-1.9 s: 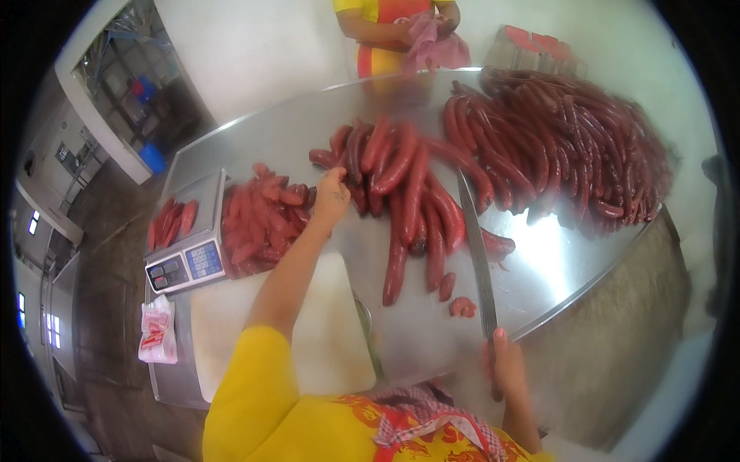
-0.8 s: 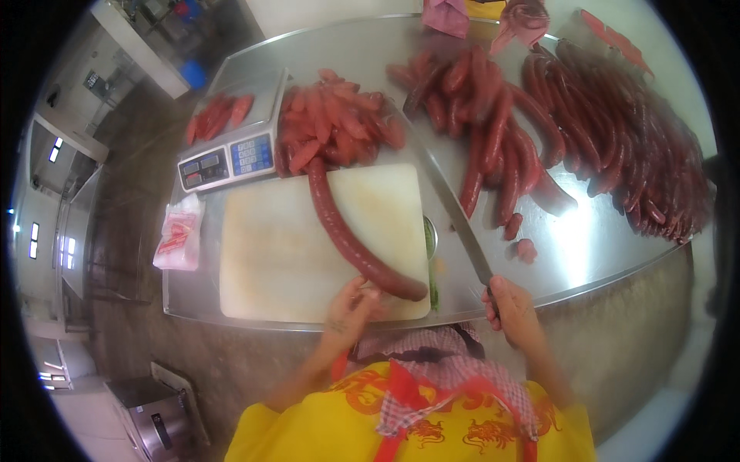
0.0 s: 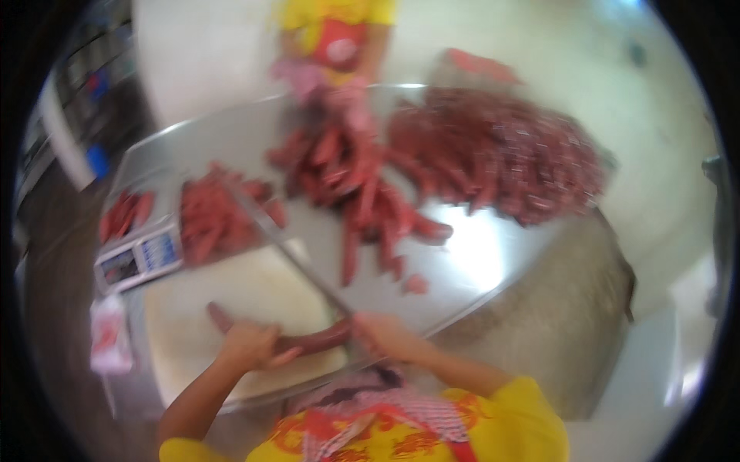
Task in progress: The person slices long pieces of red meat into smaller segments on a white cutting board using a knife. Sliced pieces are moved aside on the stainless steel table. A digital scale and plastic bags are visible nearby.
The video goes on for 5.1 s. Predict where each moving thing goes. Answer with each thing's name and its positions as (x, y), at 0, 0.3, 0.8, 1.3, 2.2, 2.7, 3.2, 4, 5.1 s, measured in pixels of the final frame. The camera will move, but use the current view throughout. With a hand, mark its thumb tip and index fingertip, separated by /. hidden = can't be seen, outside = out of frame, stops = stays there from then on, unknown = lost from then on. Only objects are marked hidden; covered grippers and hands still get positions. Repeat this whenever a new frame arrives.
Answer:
long kitchen knife: (303, 266) (313, 290) (317, 339) (322, 334) (309, 320) (324, 315) (401, 331) (301, 339) (269, 354)
long red sausage: (281, 343) (242, 352) (236, 354) (236, 351) (259, 357) (259, 359) (237, 343) (240, 358) (234, 364)
small sausage end piece: hidden hidden hidden hidden hidden (318, 307) (361, 297) stops
left hand: (288, 353)/(268, 339) (255, 370)/(225, 351) (284, 361)/(279, 351) (288, 355)/(275, 337) (291, 341)/(280, 312) (294, 346)/(284, 315) (268, 347)/(263, 317) (295, 359)/(285, 352) (289, 369)/(276, 362)
right hand: (356, 318)/(355, 333) (362, 329)/(364, 354) (378, 347)/(394, 351) (399, 350)/(418, 346) (353, 360)/(373, 358) (363, 358)/(369, 371) (429, 373)/(425, 392) (352, 340)/(364, 336) (330, 362)/(345, 357)

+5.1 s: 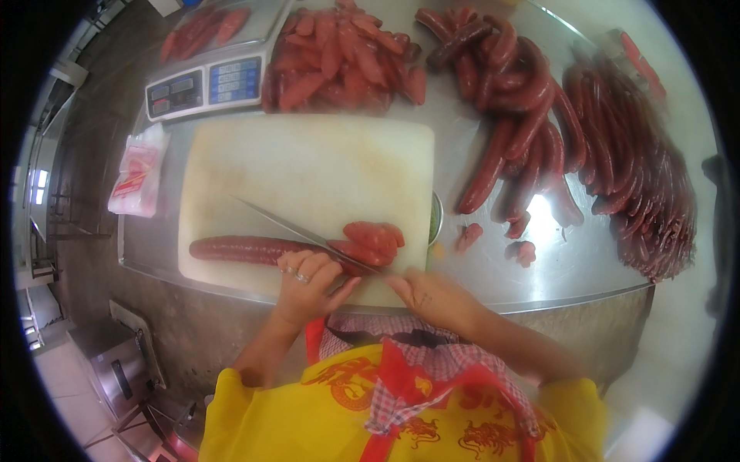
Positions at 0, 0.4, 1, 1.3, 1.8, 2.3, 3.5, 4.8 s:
long kitchen knife: (330, 248) (350, 266) (301, 246) (334, 275) (322, 270) (314, 271) (298, 276) (249, 250)
long red sausage: (283, 252) (275, 251) (265, 253) (258, 254) (253, 252) (249, 251) (242, 250) (226, 248)
left hand: (348, 279)/(339, 270) (338, 274)/(330, 265) (322, 276)/(315, 270) (309, 276)/(299, 268) (303, 274)/(293, 264) (292, 273)/(281, 265) (268, 270)/(259, 260) (243, 268)/(234, 260)
right hand: (399, 291)/(414, 288) (406, 307)/(421, 304) (362, 282)/(388, 283) (404, 315)/(428, 315) (396, 317)/(419, 320) (381, 314)/(409, 318) (353, 321)/(382, 321) (302, 300)/(327, 303)

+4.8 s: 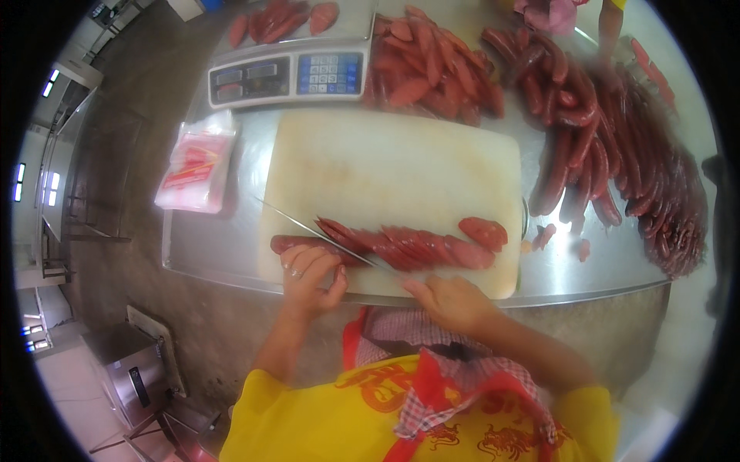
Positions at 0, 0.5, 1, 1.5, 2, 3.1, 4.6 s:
long kitchen knife: (347, 249) (325, 249) (319, 247) (326, 265) (347, 269) (318, 256) (502, 89)
long red sausage: (324, 247) (315, 248) (309, 247) (308, 248) (308, 246) (302, 244) (428, 58)
left hand: (340, 269)/(337, 260) (329, 271)/(324, 260) (318, 267)/(311, 255) (306, 267)/(300, 255) (301, 265)/(294, 258) (291, 260)/(285, 255) (450, 64)/(431, 24)
right hand: (413, 298)/(428, 300) (395, 294)/(415, 298) (385, 294)/(394, 291) (368, 294)/(397, 304) (408, 300)/(422, 307) (362, 287)/(383, 289) (524, 108)/(520, 152)

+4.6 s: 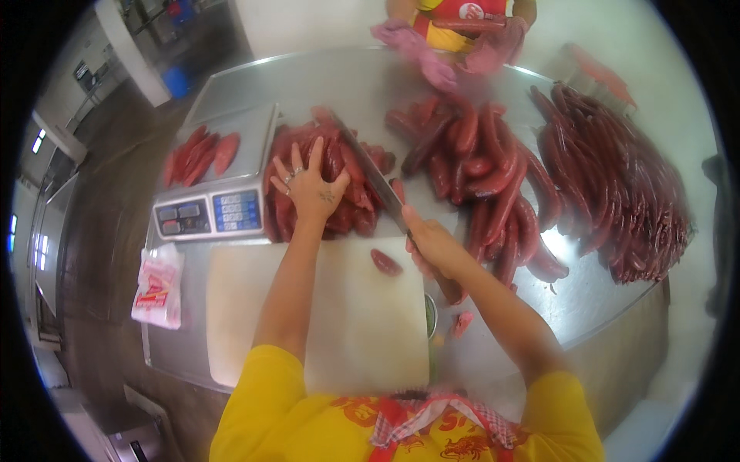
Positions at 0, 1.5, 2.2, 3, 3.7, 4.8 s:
long kitchen knife: (385, 194) (516, 268) (412, 310) (440, 283) (470, 299) (407, 311)
dark red sausage: (425, 141) (379, 162) (318, 332) (306, 290) (281, 311) (324, 364)
left hand: (344, 172)/(317, 137) (370, 180)/(349, 169) (321, 331)/(309, 327) (288, 329)/(269, 331) (299, 296)/(275, 274) (341, 376)/(335, 355)
right hand: (410, 208)/(415, 253) (522, 347)/(499, 368) (472, 354)/(473, 367) (493, 338)/(488, 357) (508, 353)/(495, 368) (467, 374)/(463, 381)

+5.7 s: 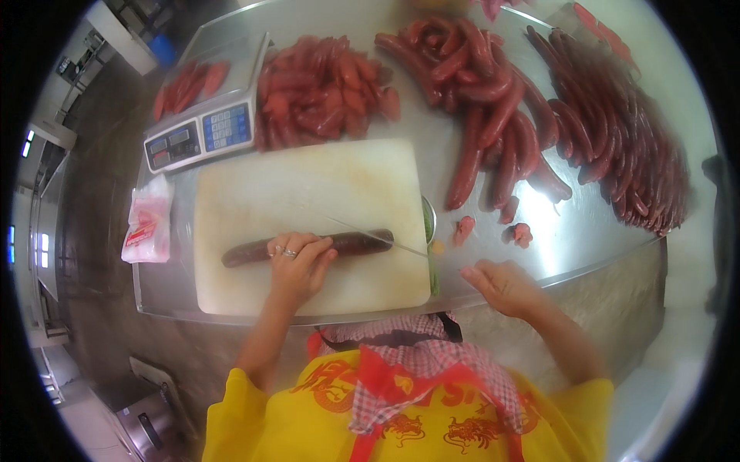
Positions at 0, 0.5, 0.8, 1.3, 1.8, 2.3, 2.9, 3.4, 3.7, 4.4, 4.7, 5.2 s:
long kitchen knife: (410, 251) (386, 245) (356, 242) (343, 244) (335, 249) (337, 257) (313, 255) (316, 264) (292, 254) (293, 256) (285, 252) (298, 260)
dark red sausage: (308, 246) (308, 251) (306, 250) (300, 250) (291, 250) (285, 253) (278, 255) (270, 259) (266, 258) stops
left hand: (332, 253)/(330, 245) (332, 258)/(328, 254) (333, 256)/(328, 254) (331, 256)/(326, 254) (333, 261)/(326, 257) (312, 263)/(306, 256) (307, 269)/(299, 261) (295, 272)/(287, 264) (281, 269)/(271, 261) stops
right hand: (466, 271)/(482, 283) (455, 255)/(478, 264) (414, 255)/(436, 263) (395, 260)/(420, 267) (390, 270)/(414, 277) (395, 280)/(423, 289) (365, 277)/(393, 283) (369, 291)/(401, 298) (350, 280)/(382, 289) (337, 278)/(367, 287) (336, 277)/(365, 285) (368, 291)/(401, 302)

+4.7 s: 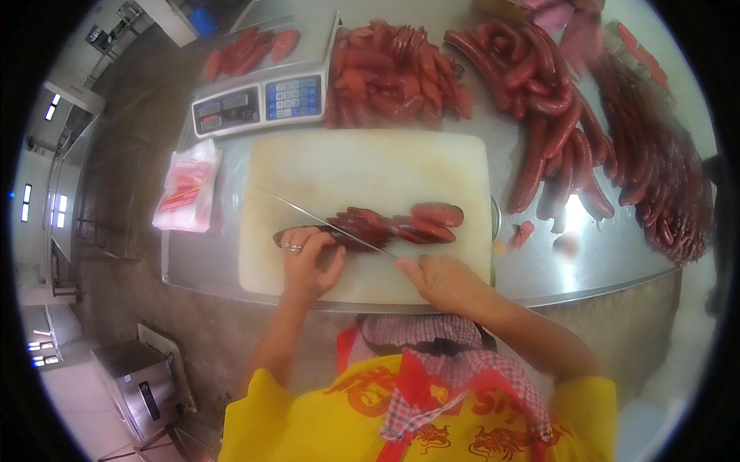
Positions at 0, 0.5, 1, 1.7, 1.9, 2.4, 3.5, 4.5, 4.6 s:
long kitchen knife: (347, 234) (363, 244) (329, 232) (326, 237) (343, 247) (317, 239) (366, 255) (444, 269) (438, 267)
dark red sausage: (320, 238) (318, 238) (313, 240) (307, 241) (303, 241) (301, 242) (325, 234) (369, 217) (374, 218)
left hand: (338, 248)/(331, 243) (340, 250)/(331, 243) (342, 253)/(334, 244) (327, 256)/(320, 248) (318, 252)/(311, 244) (311, 255)/(302, 245) (294, 248)/(283, 237) (383, 224)/(336, 190) (394, 231)/(344, 197)
right hand: (401, 265)/(424, 278) (436, 283)/(461, 298) (393, 272)/(403, 265) (387, 270)/(407, 276) (413, 297)/(435, 295) (379, 269)/(403, 275) (429, 285)/(443, 301) (485, 281)/(486, 323) (474, 281)/(479, 323)

